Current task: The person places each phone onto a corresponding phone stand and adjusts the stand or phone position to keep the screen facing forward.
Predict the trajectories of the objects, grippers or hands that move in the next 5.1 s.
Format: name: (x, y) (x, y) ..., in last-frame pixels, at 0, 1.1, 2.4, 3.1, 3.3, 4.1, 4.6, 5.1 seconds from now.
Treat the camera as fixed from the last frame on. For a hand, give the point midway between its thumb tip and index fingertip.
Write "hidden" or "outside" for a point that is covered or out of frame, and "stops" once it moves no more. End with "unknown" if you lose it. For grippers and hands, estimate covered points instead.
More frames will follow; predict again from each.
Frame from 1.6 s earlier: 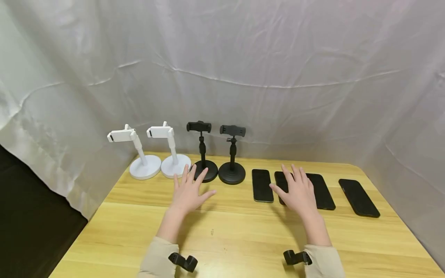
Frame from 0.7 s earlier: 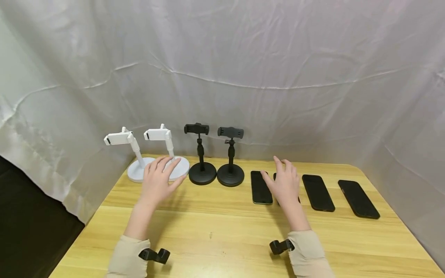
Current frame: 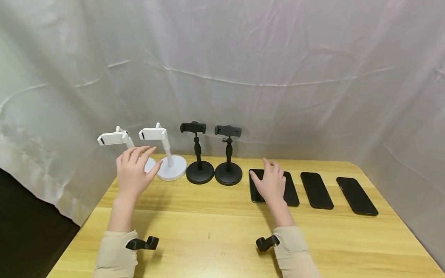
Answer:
black smartphone with light green edge: (258, 186) (258, 186) (257, 185) (257, 182) (258, 181) (259, 172) (258, 165) (258, 161)
white phone stand: (130, 145) (130, 145) (133, 151) (131, 154) stops
left hand: (159, 155) (116, 137) (110, 136) (112, 140) stops
right hand: (258, 165) (254, 167) (254, 171) (255, 167) (256, 165) (258, 156) (258, 149) (259, 145)

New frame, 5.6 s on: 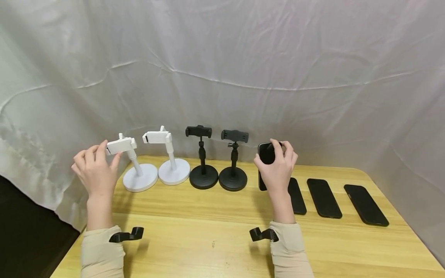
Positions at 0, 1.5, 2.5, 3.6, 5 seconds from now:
black smartphone with light green edge: (266, 165) (231, 169) (215, 175) (194, 173) (173, 167)
right hand: (265, 147) (224, 157) (205, 165) (184, 165) (162, 160)

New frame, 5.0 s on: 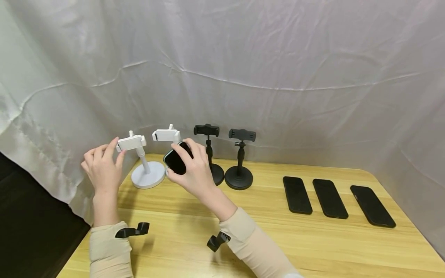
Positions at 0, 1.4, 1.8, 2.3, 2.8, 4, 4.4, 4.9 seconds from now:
black smartphone with light green edge: (182, 164) (168, 159) (164, 156) (158, 154) (154, 153) (150, 149) stops
right hand: (172, 157) (158, 152) (153, 149) (147, 147) (145, 146) (141, 141) (139, 140) (139, 133)

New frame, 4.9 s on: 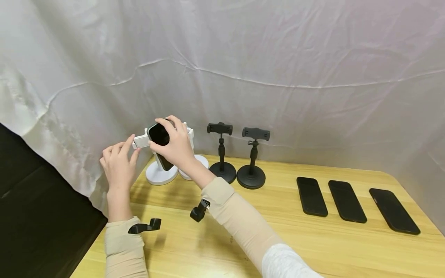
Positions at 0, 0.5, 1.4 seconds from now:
black smartphone with light green edge: (163, 145) (159, 143) (149, 141)
right hand: (154, 131) (151, 129) (140, 127)

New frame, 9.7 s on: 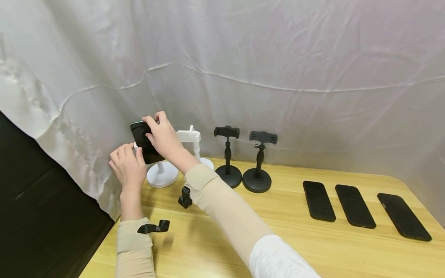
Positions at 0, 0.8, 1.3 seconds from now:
right hand: (146, 126) (147, 132) (155, 137)

